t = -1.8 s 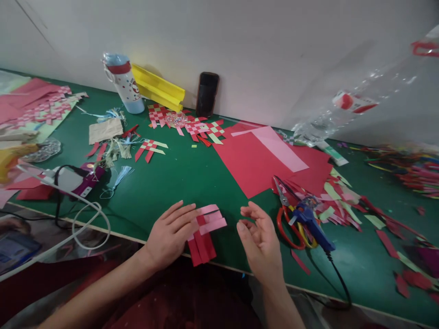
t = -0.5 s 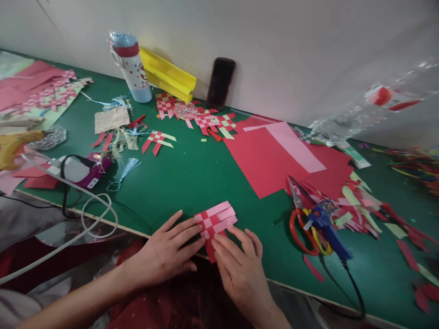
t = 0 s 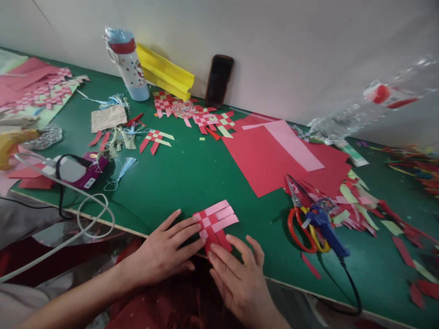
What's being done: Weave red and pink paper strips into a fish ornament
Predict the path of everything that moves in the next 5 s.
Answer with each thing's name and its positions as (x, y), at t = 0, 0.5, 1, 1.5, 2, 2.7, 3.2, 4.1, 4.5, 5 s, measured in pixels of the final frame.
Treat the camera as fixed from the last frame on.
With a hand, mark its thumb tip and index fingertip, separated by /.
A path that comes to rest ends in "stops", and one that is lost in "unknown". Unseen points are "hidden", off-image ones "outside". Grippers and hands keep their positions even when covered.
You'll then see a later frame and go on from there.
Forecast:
woven red and pink paper strips: (215, 226) (215, 226) (217, 225) (217, 229) (214, 234) (215, 235) (214, 235) (215, 234) (215, 240) (224, 241)
left hand: (194, 262)/(204, 241) (194, 258)/(204, 239) (207, 269)/(214, 235) (210, 268)/(212, 235) (213, 265)/(215, 234) (211, 262)/(215, 233) (212, 262)/(213, 234) (200, 257)/(210, 233) (187, 252)/(206, 232) (208, 242)/(218, 238)
right hand: (213, 264)/(208, 254) (213, 266)/(207, 255) (226, 249)/(219, 237) (235, 233)/(228, 221) (226, 215)/(221, 213) (225, 226)/(218, 225) (219, 229)/(216, 214) (244, 238)/(239, 224) (219, 267)/(211, 247) (245, 253)/(237, 241)

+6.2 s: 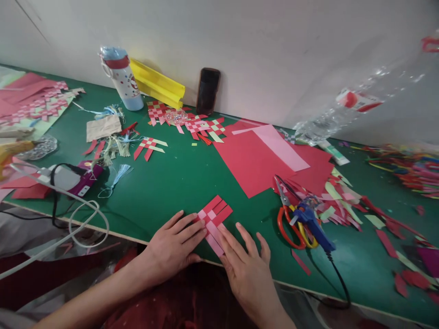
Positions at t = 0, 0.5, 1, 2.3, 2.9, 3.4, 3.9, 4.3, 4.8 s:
woven red and pink paper strips: (214, 222) (213, 233) stops
left hand: (202, 258)/(207, 231) (205, 235)/(206, 230) (206, 230)/(208, 224) (210, 218)/(211, 215) (209, 218)/(211, 214) (204, 217)/(213, 209) (202, 219)/(211, 220) (209, 221)/(212, 218) (210, 228)/(215, 217)
right hand: (226, 251)/(215, 235) (228, 221)/(224, 207) (222, 217)/(218, 213) (233, 225)/(229, 213) (229, 219)/(225, 207) (224, 223)/(219, 217) (221, 230)/(211, 224) (250, 225)/(243, 216) (246, 229)/(240, 220)

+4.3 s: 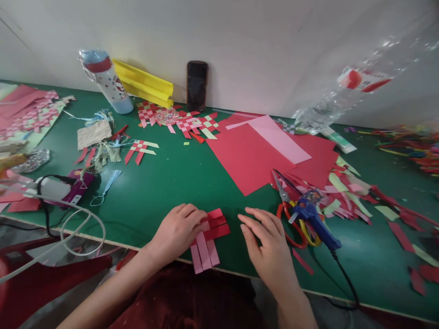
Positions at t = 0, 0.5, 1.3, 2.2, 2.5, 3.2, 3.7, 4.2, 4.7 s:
woven red and pink paper strips: (207, 235) (207, 236) (209, 238) (205, 237) (205, 237) (200, 230) (200, 226) stops
left hand: (202, 222)/(205, 219) (204, 230)/(209, 218) (214, 226)/(217, 213) (191, 260)/(200, 252) (191, 260)/(200, 248) (185, 251)/(192, 236) (186, 250)/(193, 237) (196, 248)/(199, 244) (200, 243)/(205, 230)
right hand: (244, 226)/(237, 216) (240, 230)/(234, 221) (283, 244)/(278, 230) (224, 241)/(226, 226) (227, 240)/(228, 226) (206, 260)/(201, 258) (210, 253)/(204, 254) (225, 244)/(225, 233) (223, 238)/(219, 235)

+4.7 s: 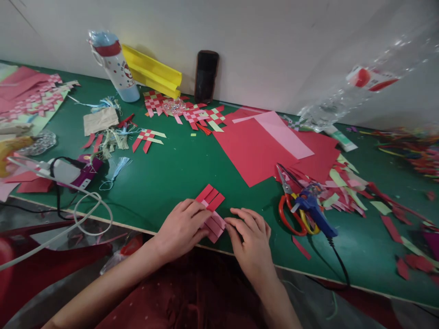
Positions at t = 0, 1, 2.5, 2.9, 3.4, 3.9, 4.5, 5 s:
blue hot glue gun: (312, 208) (312, 208) (295, 221) (305, 224) (284, 236) (268, 240) (250, 229) (253, 231)
left hand: (208, 228)/(213, 216) (219, 214)/(216, 218) (218, 212)/(213, 221) (212, 213)/(216, 217) (227, 221)/(220, 216) (220, 215)/(219, 221) stops
right hand: (230, 224)/(226, 221) (251, 215)/(248, 204) (293, 233)/(284, 229) (302, 234)/(291, 226) (284, 248)/(275, 238) (271, 251)/(264, 233) (252, 238)/(249, 219) (257, 242)/(255, 216)

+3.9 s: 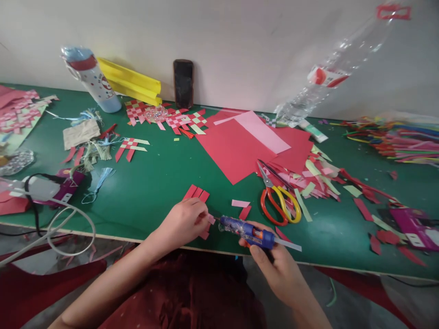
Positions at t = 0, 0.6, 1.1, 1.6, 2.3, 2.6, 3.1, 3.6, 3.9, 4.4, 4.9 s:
woven red and pink paper strips: (198, 210) (197, 209) (198, 209) (198, 209) (200, 212) (197, 212) (195, 217) (179, 243) (191, 210) (207, 203) (209, 170)
blue hot glue gun: (248, 232) (231, 224) (233, 226) (319, 210) (309, 220) (298, 220) (337, 216) (327, 209) (318, 212) (322, 218) (322, 218)
left hand: (204, 214)/(203, 220) (202, 214)/(201, 220) (204, 213)/(203, 219) (208, 240)/(212, 213) (206, 224)/(211, 213) (190, 226)/(198, 215) (191, 250)/(196, 225) (174, 242)/(185, 235) (186, 203)/(191, 205) (210, 206)/(209, 195) (205, 170)/(204, 170)
right hand: (252, 242)/(246, 226) (235, 233)/(232, 215) (239, 235)/(236, 211) (305, 214)/(326, 195) (316, 228)/(299, 218) (299, 236)/(289, 213) (316, 220)/(341, 199) (322, 212)/(339, 195) (314, 216)/(330, 199) (248, 210)/(235, 190) (212, 167)/(212, 173)

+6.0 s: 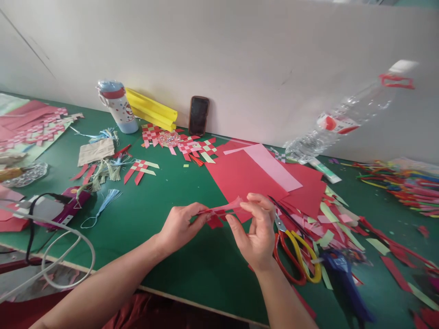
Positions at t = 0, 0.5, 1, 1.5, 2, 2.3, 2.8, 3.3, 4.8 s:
woven red and pink paper strips: (219, 212) (211, 222) (210, 226) (209, 233) (220, 219) (221, 217) (221, 219) (223, 219) (219, 230)
left hand: (209, 214)/(211, 218) (211, 212)/(208, 217) (215, 215)/(212, 220) (213, 216)/(210, 222) (210, 212)/(208, 219) (210, 213)/(207, 221) (211, 212)/(209, 219) (211, 213)/(206, 223) (211, 221)/(210, 229)
right hand: (232, 214)/(240, 203) (228, 212)/(227, 213) (222, 215)/(216, 201) (219, 217)/(214, 209) (236, 207)/(234, 212) (238, 205)/(236, 212) (232, 206)/(231, 210) (228, 210)/(228, 217) (222, 219)/(219, 220)

